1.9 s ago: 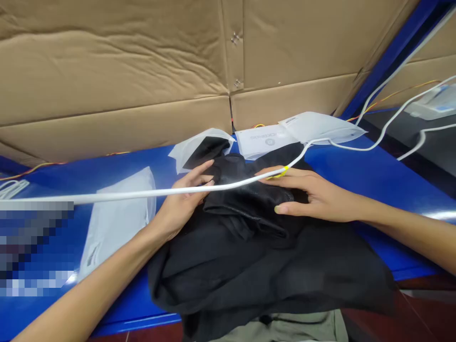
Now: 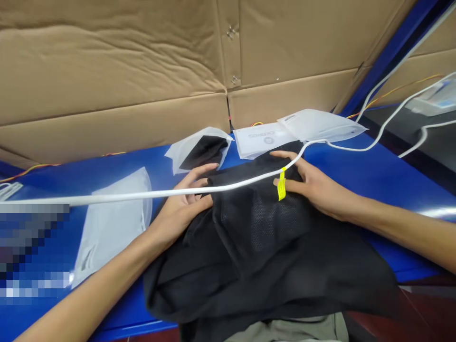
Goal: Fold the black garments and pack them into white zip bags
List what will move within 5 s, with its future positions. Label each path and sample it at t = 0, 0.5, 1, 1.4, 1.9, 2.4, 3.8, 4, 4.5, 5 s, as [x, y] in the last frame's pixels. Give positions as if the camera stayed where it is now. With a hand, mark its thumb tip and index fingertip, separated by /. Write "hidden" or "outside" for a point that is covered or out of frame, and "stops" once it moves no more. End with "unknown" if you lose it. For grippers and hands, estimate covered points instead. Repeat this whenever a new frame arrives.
black garment with orange logo: [256, 214] [248, 222] [247, 195] [252, 189] [248, 192] [242, 199] [241, 200] [240, 200] [241, 209] [259, 244]
left hand: [224, 190]/[218, 165] [231, 205]/[230, 177] [231, 202]/[230, 174] [217, 204]/[223, 182] [211, 189]/[205, 178] [194, 191]/[196, 182] [191, 179]/[194, 175] [195, 181]/[198, 179] [184, 201]/[182, 201] [225, 249]/[237, 226]
right hand: [273, 183]/[269, 154] [271, 272]/[243, 222] [269, 195]/[263, 191] [293, 179]/[287, 151] [291, 153]/[308, 158] [296, 169]/[289, 147] [299, 176]/[298, 139] [294, 170]/[298, 159] [321, 181]/[321, 177] [348, 240]/[303, 217]

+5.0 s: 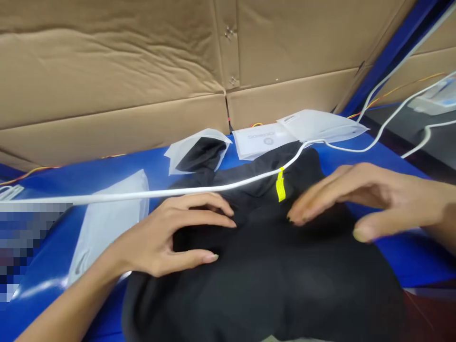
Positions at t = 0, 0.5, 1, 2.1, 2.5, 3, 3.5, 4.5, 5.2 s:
black garment with white logo: [202, 154] [202, 154] [202, 154] [200, 157] [194, 151] [223, 176] [241, 199] [252, 202] [262, 206]
white zip bag: [197, 151] [197, 151] [197, 151] [197, 151] [188, 150] [222, 168] [238, 186] [248, 198] [258, 203]
left hand: [222, 255]/[236, 230] [226, 273]/[245, 212] [198, 181]/[193, 163] [184, 173]/[186, 174] [166, 163]/[178, 159] [189, 183]/[210, 167] [206, 205]/[226, 198] [221, 211]/[243, 186] [227, 212]/[239, 192]
right hand: [349, 247]/[302, 222] [287, 249]/[256, 198] [287, 241]/[257, 198] [285, 238]/[257, 198] [284, 237]/[256, 198] [280, 229]/[255, 194] [291, 210]/[288, 213] [270, 221]/[255, 198] [281, 213]/[273, 216]

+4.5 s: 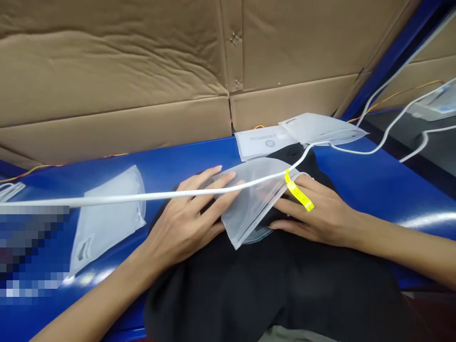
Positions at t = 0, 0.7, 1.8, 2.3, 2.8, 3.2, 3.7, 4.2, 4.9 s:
black garment with white logo: [256, 201] [266, 206] [277, 220] [281, 219] [278, 207] [273, 206] [273, 207] [265, 205] [276, 198]
white zip bag: [253, 198] [262, 203] [201, 168] [197, 162] [194, 162] [192, 161] [184, 158] [184, 162] [184, 162]
left hand: [225, 211]/[247, 186] [231, 211]/[243, 192] [158, 167]/[171, 155] [183, 179]/[197, 161] unknown
right hand: [272, 221]/[258, 199] [284, 213]/[276, 216] [344, 258]/[310, 239] [313, 226]/[293, 228] [309, 210]/[288, 213] [307, 227]/[284, 213] [310, 208]/[277, 194] [288, 193]/[272, 176] [281, 206]/[278, 183]

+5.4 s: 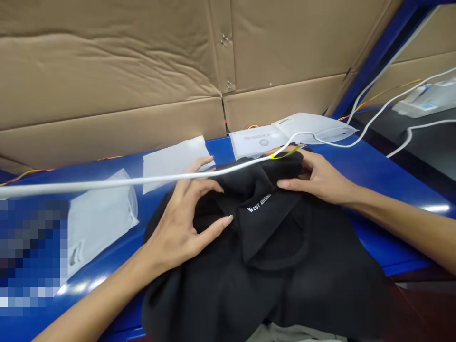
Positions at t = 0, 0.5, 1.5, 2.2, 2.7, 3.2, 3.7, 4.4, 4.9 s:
black garment with white logo: [265, 204] [264, 202] [252, 203] [249, 196] [241, 182] [245, 184] [245, 189] [241, 198] [260, 237]
left hand: [226, 213]/[224, 193] [226, 199]/[227, 176] [239, 234]/[223, 166] [220, 203]/[217, 168] [181, 169]/[181, 153] [185, 181]/[187, 167] [189, 174]/[185, 174] [187, 199]/[174, 202] outside/[120, 325]
right hand: [273, 185]/[269, 166] [272, 178]/[275, 156] [270, 220]/[252, 200] [278, 167]/[276, 161] [297, 156]/[292, 142] [304, 166]/[302, 150] [294, 153]/[297, 143] [297, 169]/[302, 159] [371, 248]/[341, 225]

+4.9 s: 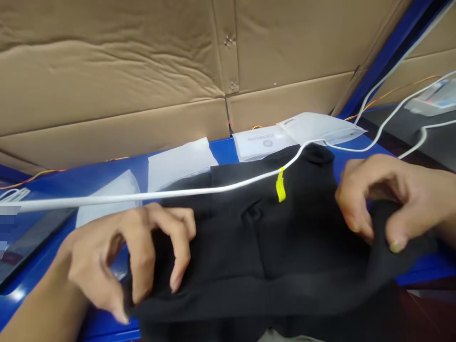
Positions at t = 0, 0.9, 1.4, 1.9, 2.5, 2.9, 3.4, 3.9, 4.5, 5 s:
black garment with white logo: [264, 242] [265, 244] [267, 240] [268, 238] [264, 236] [262, 240] [261, 236] [258, 234] [259, 237] [261, 238]
left hand: outside/[124, 328] [223, 276]/[244, 211] [232, 300]/[256, 216] [236, 293]/[255, 214] [229, 271]/[234, 209] [233, 276]/[247, 206] [219, 311]/[242, 205] [218, 310]/[244, 208] [221, 305]/[248, 216] [206, 234]/[222, 243]
right hand: [383, 257]/[349, 232] [286, 199]/[267, 177] [290, 169]/[286, 165] [303, 153]/[289, 150] [282, 255]/[251, 200] [282, 256]/[248, 206] [287, 250]/[257, 199] [290, 251]/[259, 199] [288, 247]/[260, 199] [290, 244]/[262, 208]

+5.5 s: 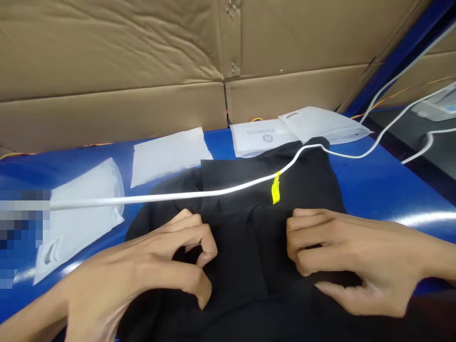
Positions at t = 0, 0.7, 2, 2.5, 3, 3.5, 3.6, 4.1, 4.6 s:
black garment with white logo: [256, 247] [250, 253] [244, 299] [255, 329] [239, 229] [239, 230] [239, 229] [262, 234] [304, 262]
left hand: outside/[199, 301] [179, 291]/[175, 280] [146, 303]/[142, 298] outside/[137, 289] [173, 193]/[170, 206] [187, 213]/[180, 210] [184, 214]/[178, 213] [173, 196]/[181, 176] outside/[257, 253]
right hand: [320, 287]/[325, 294] [314, 294]/[303, 285] [354, 278]/[354, 334] [382, 306]/outside [314, 198]/[297, 183] [292, 187]/[292, 179] [292, 194]/[297, 184] [325, 197]/[300, 182] unknown

